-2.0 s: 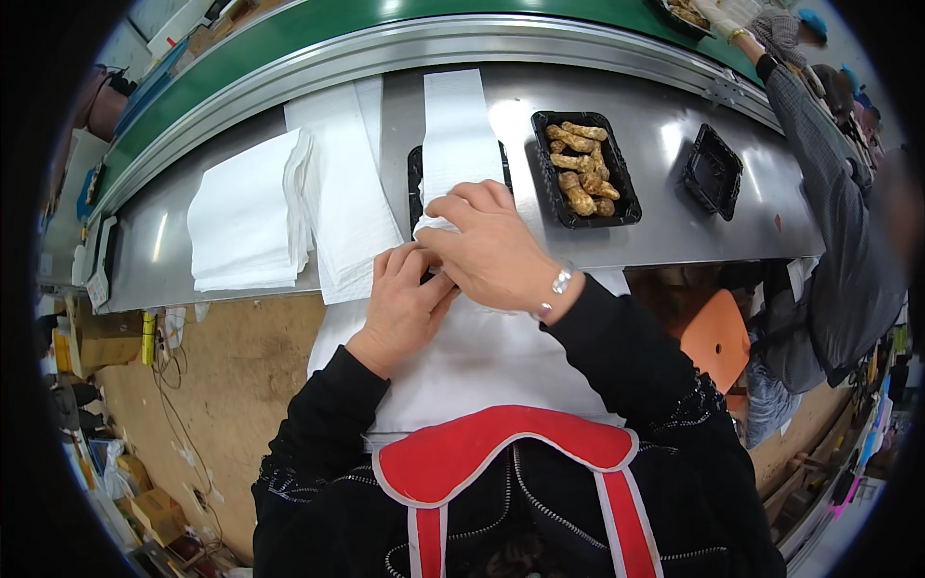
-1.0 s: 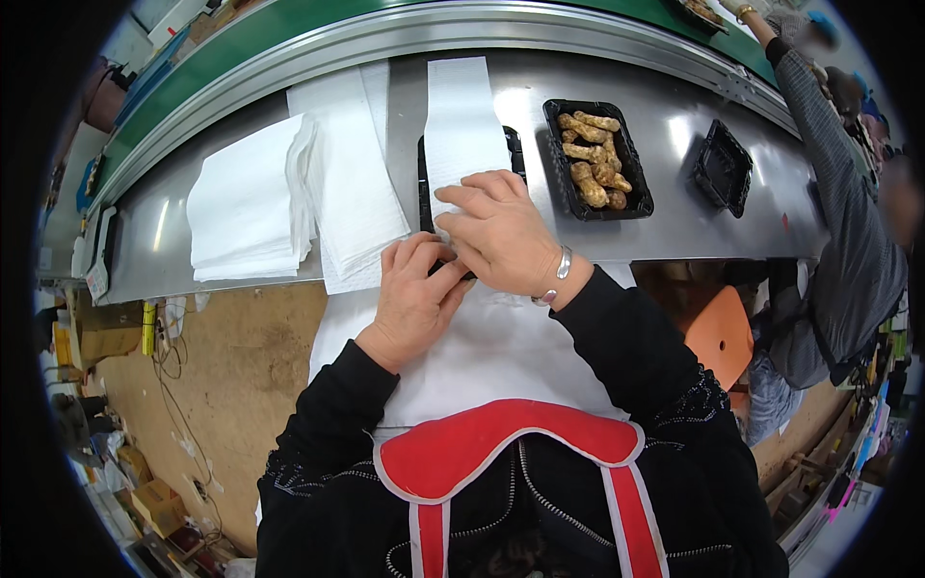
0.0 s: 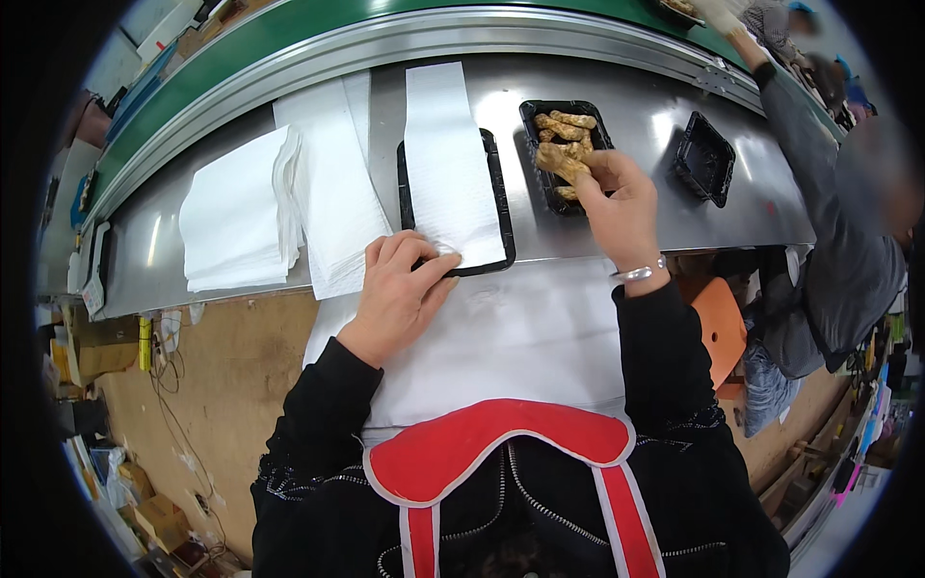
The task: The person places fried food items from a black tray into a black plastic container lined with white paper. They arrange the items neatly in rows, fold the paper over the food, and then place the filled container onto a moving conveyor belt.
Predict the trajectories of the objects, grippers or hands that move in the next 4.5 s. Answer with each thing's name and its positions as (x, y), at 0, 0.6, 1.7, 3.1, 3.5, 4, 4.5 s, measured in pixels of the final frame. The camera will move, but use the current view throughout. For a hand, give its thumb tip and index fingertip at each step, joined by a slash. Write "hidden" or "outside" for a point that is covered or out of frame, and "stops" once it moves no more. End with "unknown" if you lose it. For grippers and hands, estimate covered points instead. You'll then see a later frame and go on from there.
white paper liner strip: (449, 168) (450, 162) (450, 162) (450, 162) (443, 142) stops
thick brown mushroom: (564, 165) (446, 244) (450, 251) (457, 257) (458, 251) (479, 245) (482, 246)
brown mushroom with slender stem: hidden (577, 163) (579, 162) (465, 237) (460, 234) (480, 226) (476, 225)
left hand: (447, 283)/(454, 261) (436, 281)/(434, 264) (441, 263)/(443, 253) (440, 263)/(442, 254) (443, 251)/(445, 241) (465, 238)/(465, 235) (465, 244)/(467, 223)
right hand: (574, 175)/(576, 164) (464, 256)/(456, 239) (593, 169)/(590, 154) (496, 244)/(470, 234) (479, 235)/(466, 230) (489, 227)/(485, 219) (494, 229)/(486, 223)

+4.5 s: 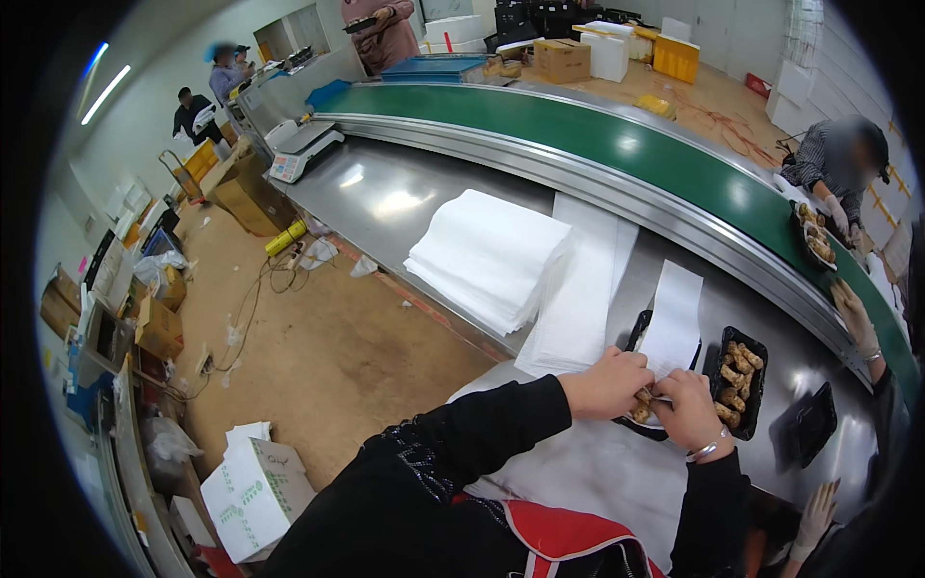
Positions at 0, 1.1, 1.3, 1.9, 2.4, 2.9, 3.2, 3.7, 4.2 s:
white paper liner strip: (671, 327) (666, 343) (665, 345) (662, 347) (666, 349) stops
left hand: (630, 403)/(641, 390) (620, 401)/(632, 387) (617, 407)/(634, 389) (615, 408)/(633, 391) (625, 394)/(633, 386) (625, 396)/(636, 387) (622, 394)/(634, 387) (619, 403)/(629, 391) (608, 407)/(630, 392)
right hand: (656, 406)/(655, 398) (653, 399)/(646, 398) (655, 403)/(653, 392) (658, 408)/(658, 391) (655, 412)/(661, 389) (655, 416)/(667, 400) (655, 414)/(665, 399) (646, 409)/(644, 406) (743, 389)/(743, 379)

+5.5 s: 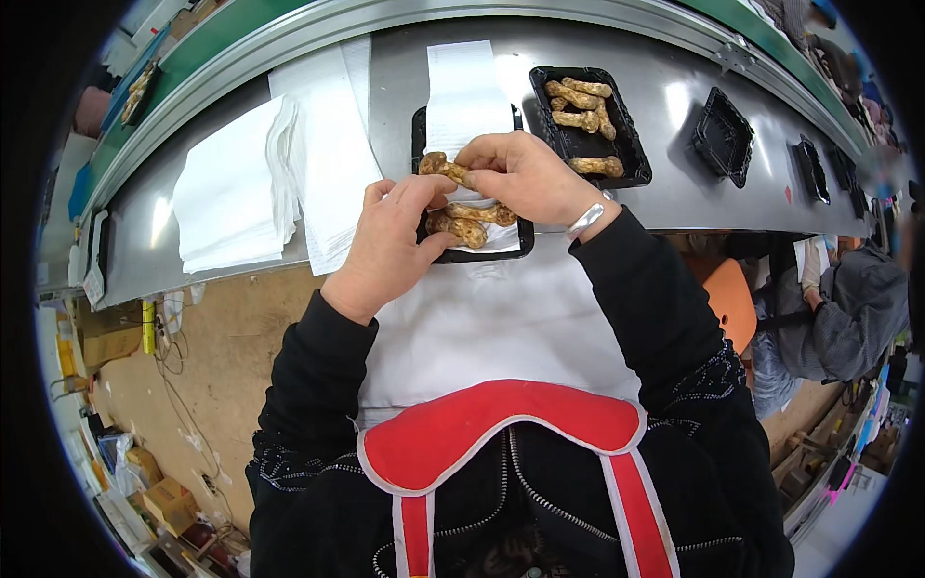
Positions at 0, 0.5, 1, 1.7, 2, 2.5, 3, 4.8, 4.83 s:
short dark-capped mushroom: (447, 169) (458, 182) (455, 187) (466, 186) (460, 189) (468, 189) (464, 191) (468, 201) (468, 201)
tan mushroom: (575, 120) (575, 120) (575, 120) (575, 120) (564, 120) (485, 162) (477, 174) (484, 186) (484, 186)
left hand: (442, 241)/(453, 188) (444, 236)/(448, 168) (439, 233)/(445, 172) (443, 235)/(449, 186) (444, 237)/(447, 186) (443, 240)/(451, 187) (447, 234)/(450, 187) (441, 191)/(451, 114) (442, 190)/(453, 112)
right hand: (469, 177)/(462, 170) (480, 180)/(471, 170) (481, 186)/(466, 176) (587, 105)/(584, 99) (580, 123)/(577, 114) (492, 172)/(497, 159) (489, 179)/(491, 173) (503, 136)/(492, 105) (506, 137)/(494, 105)

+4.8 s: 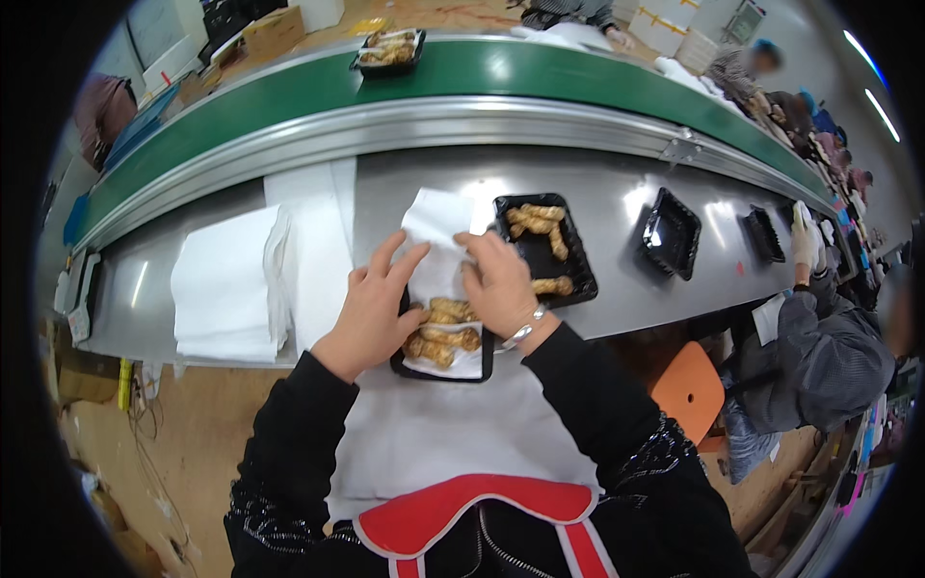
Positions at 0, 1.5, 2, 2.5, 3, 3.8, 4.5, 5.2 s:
left hand: (415, 315)/(425, 249) (415, 296)/(443, 268) (415, 301)/(439, 272) (428, 334)/(430, 311) (425, 332)/(429, 308) (426, 334)/(433, 310) stops
right hand: (470, 269)/(460, 240) (476, 286)/(465, 242) (456, 324)/(452, 308) (464, 321)/(456, 312) (463, 322)/(460, 312) (477, 323)/(464, 307) (483, 317)/(479, 311) (473, 324)/(465, 314)

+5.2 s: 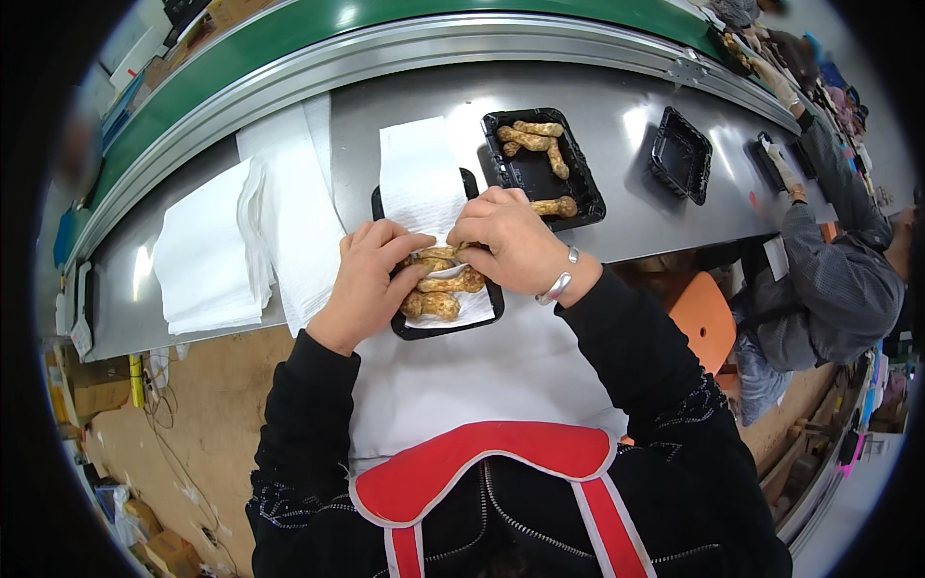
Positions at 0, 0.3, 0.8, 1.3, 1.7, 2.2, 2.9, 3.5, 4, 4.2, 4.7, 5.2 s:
white paper liner strip: (428, 212) (425, 212) (425, 208) (428, 211) (429, 176) (425, 177) (427, 182) (435, 192) (426, 190) (426, 189) (428, 199) (428, 179)
long round-capped mushroom: (554, 207) (542, 208) (540, 173) (455, 156) (411, 216) (423, 224) (432, 232) stops
mottled tan mushroom: (523, 139) (523, 139) (523, 139) (523, 139) (523, 139) (523, 139) (523, 139) (520, 141) (518, 143) (516, 151) (532, 174) (438, 209)
left hand: (416, 270)/(426, 246) (416, 269)/(425, 247) (415, 270)/(426, 246) (416, 269)/(427, 244) (416, 266)/(417, 236) (418, 267)/(410, 221) (419, 266)/(416, 228) (407, 269)/(406, 234) (403, 266)/(406, 229) (403, 265)/(406, 228) (411, 264)/(412, 228) (417, 265)/(419, 227)
right hand: (469, 252)/(459, 242) (549, 197)/(547, 185) (545, 179)/(526, 161) (486, 154)/(482, 150) (437, 220)/(428, 209) (448, 223)/(433, 217) (455, 234)/(440, 226) (506, 145)/(506, 142) (514, 155)/(511, 130) (515, 169)/(510, 140) (543, 183)/(543, 173) (458, 215)/(447, 204)

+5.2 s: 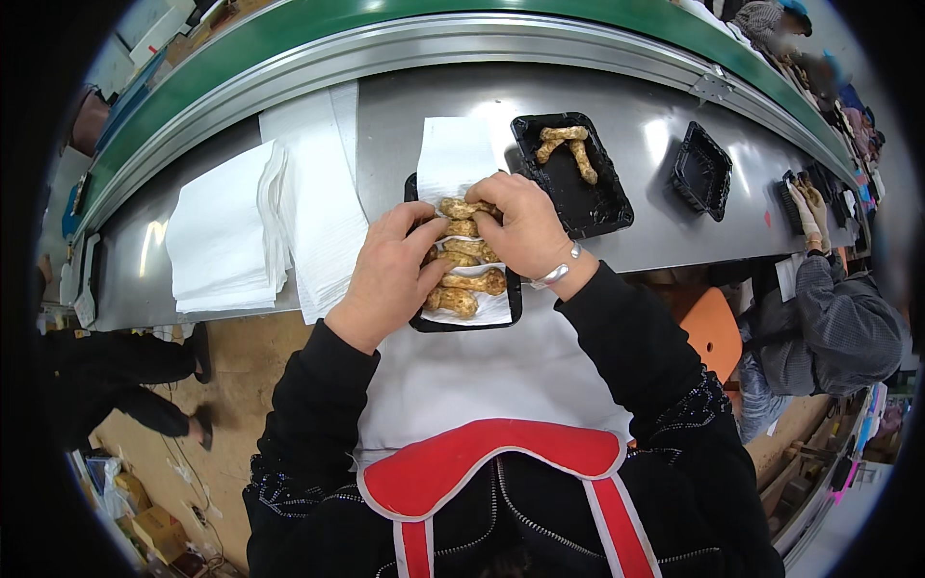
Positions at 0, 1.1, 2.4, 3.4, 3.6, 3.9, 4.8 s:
white paper liner strip: (457, 176) (450, 173) (445, 168) (452, 182) (453, 180) (456, 187) (436, 167)
slim tan mushroom: (582, 162) (582, 162) (582, 162) (580, 152) (580, 155) (439, 164) (448, 198)
left hand: (439, 263)/(443, 224) (433, 231)/(438, 217) (441, 215)/(436, 205) (440, 217)/(444, 205) (441, 218)/(445, 206) (441, 218)/(445, 206) (438, 222)/(435, 185)
right hand: (484, 215)/(473, 203) (475, 213)/(466, 208) (477, 216)/(464, 206) (589, 168)/(590, 162) (593, 163)/(594, 157) (463, 173)/(461, 164) (463, 198)/(451, 193)

